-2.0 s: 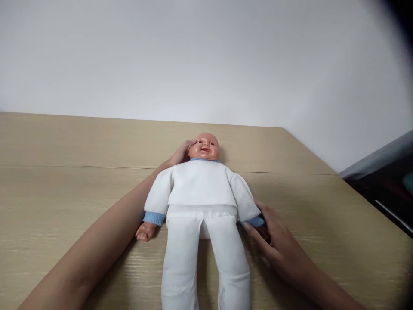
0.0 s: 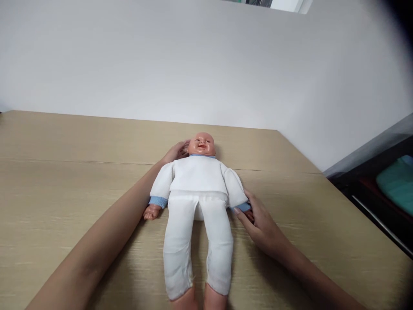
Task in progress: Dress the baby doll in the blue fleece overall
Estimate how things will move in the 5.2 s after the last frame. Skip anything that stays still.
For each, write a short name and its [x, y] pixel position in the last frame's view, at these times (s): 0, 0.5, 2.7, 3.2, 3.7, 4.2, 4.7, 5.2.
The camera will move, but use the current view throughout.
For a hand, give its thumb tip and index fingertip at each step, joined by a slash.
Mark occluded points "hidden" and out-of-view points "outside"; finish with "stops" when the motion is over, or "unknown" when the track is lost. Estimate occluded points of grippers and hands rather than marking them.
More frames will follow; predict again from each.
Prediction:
blue fleece overall with elephant patch: hidden hidden outside outside hidden hidden [241, 228] hidden
left hand: [189, 141]/[194, 142] [176, 160]/[181, 152] outside/[210, 302] outside unknown

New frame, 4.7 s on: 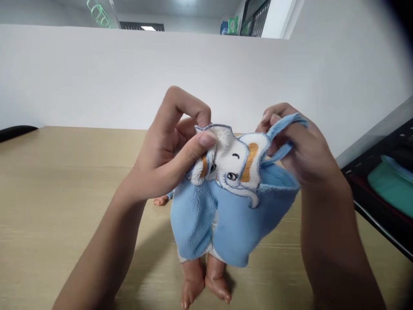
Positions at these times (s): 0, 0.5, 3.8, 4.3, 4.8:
blue fleece overall with elephant patch: [227, 194] [204, 193] [217, 182] [230, 224] [242, 265]
left hand: [214, 138]/[208, 135] [206, 140]/[207, 136] [191, 201]/[187, 185] unknown

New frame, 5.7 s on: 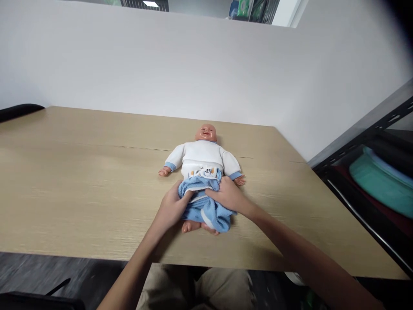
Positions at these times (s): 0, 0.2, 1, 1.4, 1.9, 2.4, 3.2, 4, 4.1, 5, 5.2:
blue fleece overall with elephant patch: [206, 198] [208, 192] [205, 223] [206, 230] [205, 230] [203, 228] [199, 203] [201, 209] [200, 207] [210, 206] [210, 208]
left hand: [193, 187]/[194, 186] [194, 185]/[194, 184] [188, 217]/[187, 218] [192, 221]/[190, 217] [190, 225]/[189, 217] [188, 226]/[183, 210] [179, 196]/[182, 187] [213, 201]/[209, 190] [217, 197]/[211, 191] [211, 201]/[215, 203] [210, 205]/[210, 205]
right hand: [206, 190]/[213, 194] [207, 182]/[217, 186] [199, 212]/[198, 210] [203, 218]/[190, 207] unknown

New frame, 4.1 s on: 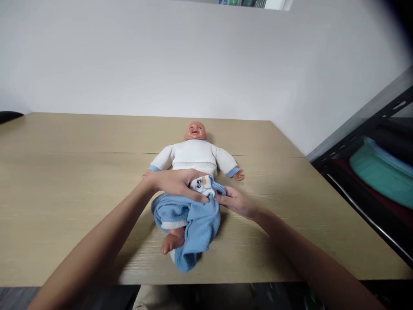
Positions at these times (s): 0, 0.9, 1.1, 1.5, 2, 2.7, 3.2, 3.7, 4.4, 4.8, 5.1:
blue fleece overall with elephant patch: [192, 217] [203, 216] [203, 219] [205, 218] [204, 216] [204, 210] [203, 204] [200, 206] [209, 220] [216, 227] [215, 229]
left hand: [209, 206]/[204, 197] [203, 212]/[208, 212] [202, 215]/[204, 215] [202, 221]/[203, 221] [198, 221]/[207, 215] [196, 222]/[207, 219] [197, 222]/[203, 212] [205, 215]/[206, 208] [209, 239]/[211, 230] [202, 242]/[216, 229] [211, 234]/[215, 218]
right hand: [213, 196]/[205, 195] [218, 224]/[206, 211] [219, 230]/[207, 215] [220, 209]/[212, 206] [227, 213]/[211, 200] [241, 237]/[208, 218] [218, 213]/[212, 202] [210, 212]/[210, 194] [221, 233]/[220, 213] [213, 244]/[220, 228] [221, 229]/[222, 227]

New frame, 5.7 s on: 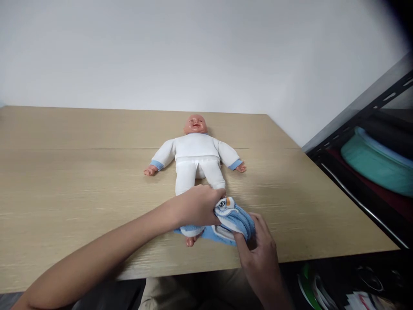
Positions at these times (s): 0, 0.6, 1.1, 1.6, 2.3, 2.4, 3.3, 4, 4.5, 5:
blue fleece overall with elephant patch: [226, 222] [221, 222] [213, 212] [206, 207] [197, 195] [197, 195] [201, 194] [200, 186] [199, 188] [196, 184]
left hand: [220, 219]/[218, 207] [216, 219]/[218, 202] [213, 222]/[217, 197] [212, 218]/[203, 208] [179, 182]/[177, 182] [177, 182]/[174, 182] [180, 181]/[180, 184] [180, 161]/[178, 166] [176, 158]/[178, 161] [181, 151]/[179, 156]
right hand: [237, 229]/[237, 217] [230, 229]/[229, 213] [226, 217]/[232, 197] [228, 213]/[222, 204] [217, 176]/[215, 178] [218, 175]/[215, 177] [221, 169]/[222, 175] [216, 161]/[216, 163] [219, 157]/[215, 161] [210, 156]/[213, 157]

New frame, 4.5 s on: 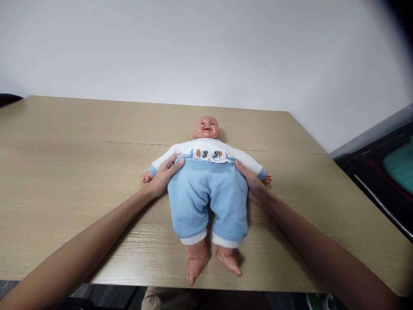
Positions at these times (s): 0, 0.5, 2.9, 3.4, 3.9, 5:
left hand: [186, 159]/[187, 162] [191, 153]/[189, 157] unknown
right hand: [233, 161]/[228, 164] [223, 160]/[226, 161] [239, 171]/[240, 174] [238, 173]/[243, 178] [242, 168]/[242, 175] [241, 165]/[244, 171]

